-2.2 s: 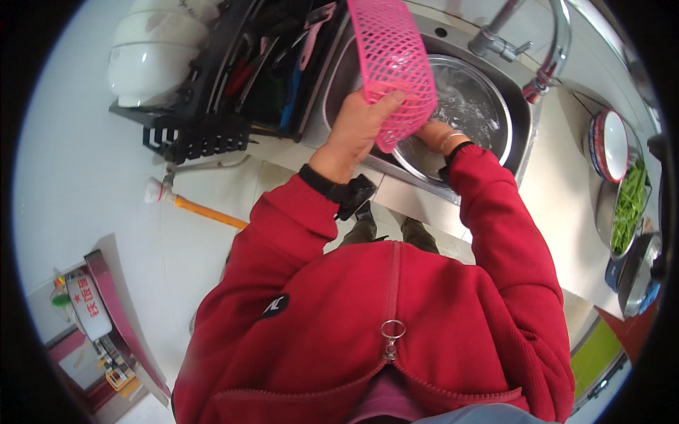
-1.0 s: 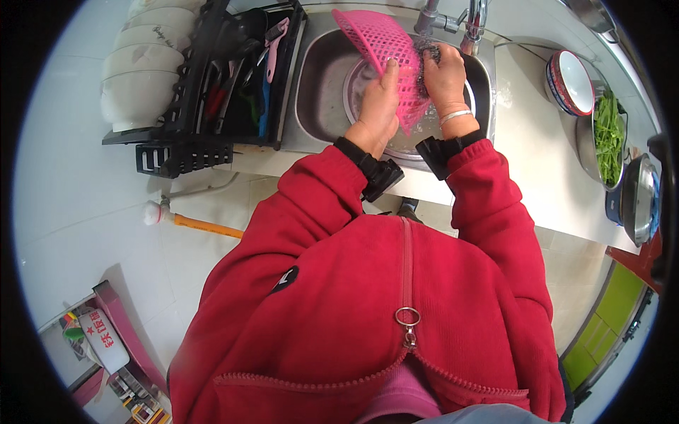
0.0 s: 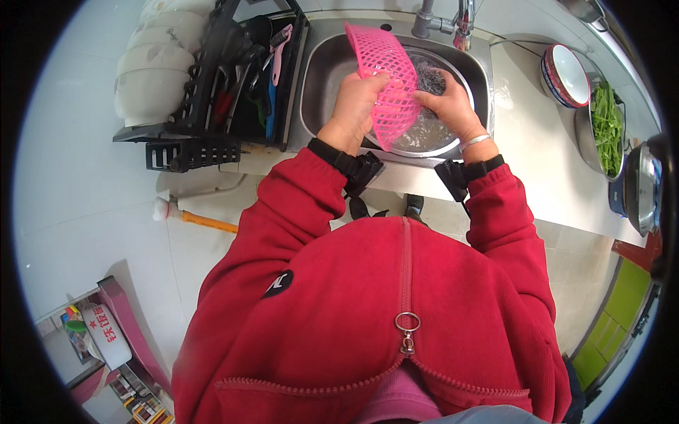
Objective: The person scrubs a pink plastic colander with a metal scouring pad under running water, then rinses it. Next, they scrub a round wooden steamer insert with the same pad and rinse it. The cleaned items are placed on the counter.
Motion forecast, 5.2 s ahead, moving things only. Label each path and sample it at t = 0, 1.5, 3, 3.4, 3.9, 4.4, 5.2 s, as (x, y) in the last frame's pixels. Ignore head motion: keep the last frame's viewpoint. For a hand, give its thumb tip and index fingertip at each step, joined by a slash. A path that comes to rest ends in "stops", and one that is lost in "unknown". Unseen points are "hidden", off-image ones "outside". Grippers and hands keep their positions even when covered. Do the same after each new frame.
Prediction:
pink plastic colander: (386, 83) (381, 95) (377, 91) (366, 84) (374, 85) (384, 82) (370, 72)
metal scouring pad: (430, 79) (447, 86) (409, 77) (422, 81) (441, 87) (418, 64) (433, 78)
left hand: (385, 74)/(392, 71) (357, 74)/(368, 74) (368, 88)/(368, 78) (348, 74)/(351, 71) (347, 66)/(362, 66) (359, 56)/(380, 56) (362, 75)/(364, 64)
right hand: (424, 87)/(432, 72) (449, 94)/(450, 77) (411, 82)/(417, 79) (438, 86)/(438, 81) (442, 94)/(436, 81) (410, 62)/(415, 56) (431, 82)/(436, 78)

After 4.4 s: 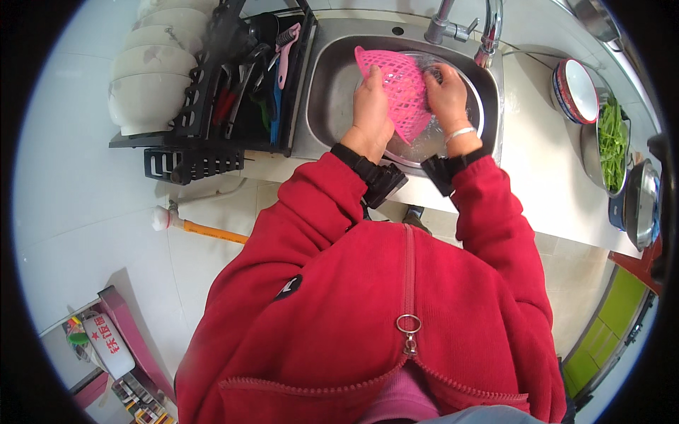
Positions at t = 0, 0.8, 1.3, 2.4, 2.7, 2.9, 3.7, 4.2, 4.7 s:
pink plastic colander: (397, 91) (384, 80) (385, 84) (378, 83) (376, 79) (367, 69) (368, 76) (364, 79) (370, 56)
metal scouring pad: (432, 74) (443, 85) (448, 105) (406, 118) (404, 108) (402, 102) (395, 75) (400, 92) (397, 79)
left hand: (372, 63)/(394, 64) (375, 83)/(376, 71) (368, 70)/(376, 66) (350, 60)/(380, 61) (346, 58)/(369, 59) (325, 53)/(351, 52) (347, 64)/(363, 61) (341, 66)/(357, 63) (369, 69)/(374, 65)
right hand: (424, 72)/(429, 65) (440, 89)/(446, 85) (450, 113)/(446, 102) (404, 125)/(400, 109) (415, 138)/(409, 131) (442, 105)/(435, 101) (407, 93)/(406, 68) (404, 105)/(405, 86) (394, 82)/(396, 66)

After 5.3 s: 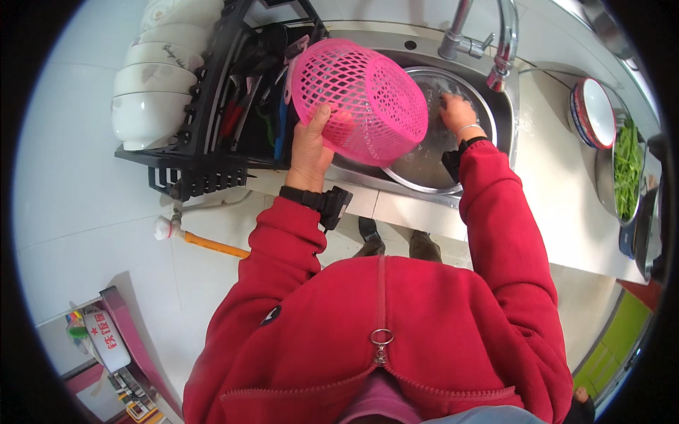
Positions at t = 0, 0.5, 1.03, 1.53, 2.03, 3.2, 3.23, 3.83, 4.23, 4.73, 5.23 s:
pink plastic colander: (358, 102) (372, 95) (371, 110) (358, 115) (361, 122) (365, 100) (364, 100) (356, 119) (368, 125) stops
metal scouring pad: (442, 102) (440, 89) (401, 90) (392, 91) (384, 91) (417, 86) (399, 84) (391, 97) (387, 105) (408, 96) (434, 97)
left hand: (325, 107)/(329, 101) (352, 109)/(358, 105) (343, 96)/(346, 97) (306, 119)/(310, 113) (318, 111)/(321, 119) (327, 101)/(325, 110) (331, 101)/(328, 110) (302, 110)/(306, 120) (320, 111)/(324, 119) (323, 114)/(326, 125) (324, 117)/(328, 124)
right hand: (442, 110)/(441, 99) (440, 102)/(442, 75) (410, 108)/(405, 82) (430, 110)/(426, 106) (392, 105)/(388, 84) (434, 101)/(421, 84) (424, 103)/(409, 85) (455, 118)/(446, 108) (384, 119)/(382, 97) (413, 106)/(406, 93) (438, 103)/(432, 86)

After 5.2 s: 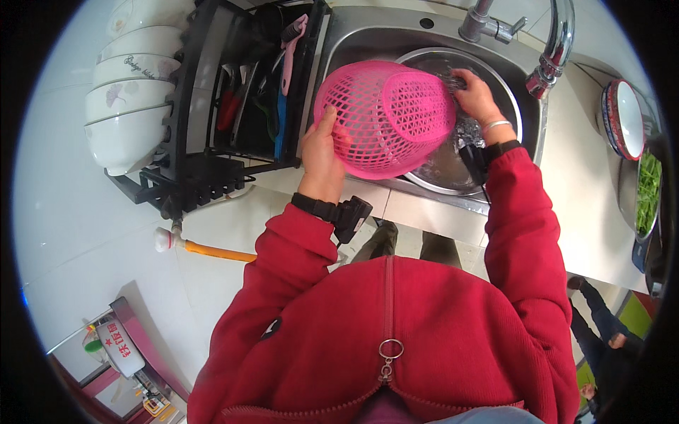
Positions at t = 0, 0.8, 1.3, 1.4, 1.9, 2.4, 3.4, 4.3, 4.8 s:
metal scouring pad: (454, 83) (396, 84) (457, 99) (465, 102) (437, 72) (442, 82) (452, 105) (469, 86) (468, 103)
left hand: (328, 108)/(333, 116) (333, 103)/(335, 113) (333, 99)/(336, 107) (335, 99)/(337, 107) (336, 99)/(337, 108) (338, 96)/(340, 107) (341, 102)/(344, 115) (336, 95)/(339, 105) (339, 101)/(342, 109)
right hand: (458, 89)/(452, 70) (407, 90)/(395, 75) (478, 119)/(471, 109) (476, 107)/(470, 89) (443, 76)/(430, 60) (480, 98)/(474, 82) (456, 109)/(453, 97) (482, 88)/(480, 81) (475, 119)/(469, 81)

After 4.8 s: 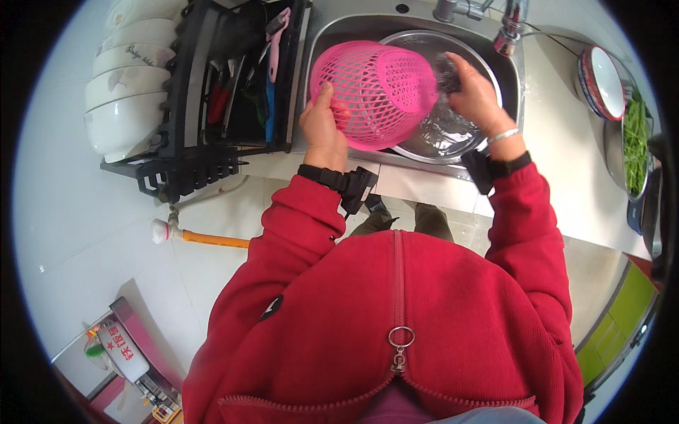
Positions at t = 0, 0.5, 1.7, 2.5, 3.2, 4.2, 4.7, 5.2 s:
pink plastic colander: (373, 94) (373, 98) (343, 68) (355, 72) (383, 77) (355, 79) (380, 77) (401, 83)
metal scouring pad: (448, 77) (434, 87) (435, 69) (422, 67) (461, 86) (455, 74) hidden hidden
left hand: (326, 83)/(329, 90) (324, 87)/(333, 94) (272, 86)/(295, 90) (285, 92)/(303, 101) (317, 92)/(320, 100) (278, 77)/(290, 92) (267, 84)/(290, 74) (316, 79)/(298, 65)
right hand: (455, 91)/(447, 57) (436, 98)/(437, 83) (441, 78)/(433, 52) (423, 83)/(422, 56) (465, 64)/(459, 49) (454, 79)/(451, 65) (491, 72)/(466, 62) (505, 101)/(484, 90)

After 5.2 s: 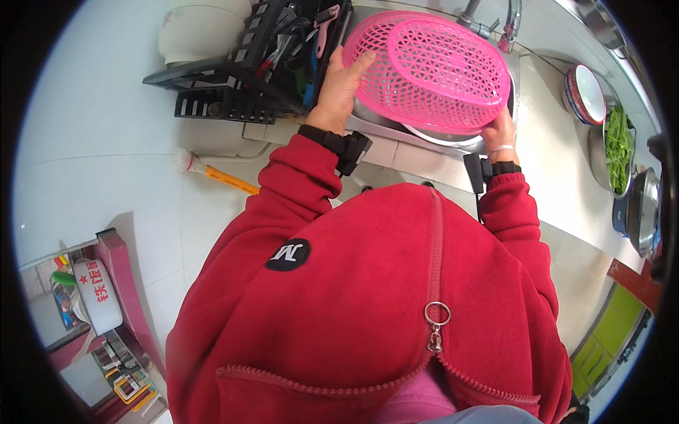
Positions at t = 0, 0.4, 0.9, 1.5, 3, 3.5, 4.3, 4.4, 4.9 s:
pink plastic colander: (426, 72) (427, 78) (424, 77) (402, 74) (406, 52) (441, 80) (458, 99) (461, 104) (503, 125)
left hand: (367, 53)/(345, 46) (367, 56)/(353, 47) (355, 59)/(347, 48) (321, 30)/(359, 23) (378, 68)/(376, 50) (408, 92)/(412, 82) (415, 104)/(423, 95) (416, 101)/(424, 99) (459, 105)/(468, 113)
right hand: (503, 97)/(487, 89) (503, 97)/(485, 89) (479, 107)/(467, 91) (441, 142)/(430, 135) (459, 106)/(470, 96) (493, 32)/(504, 27) (494, 26)/(495, 26) (499, 34)/(500, 35) (565, 118)/(545, 111)

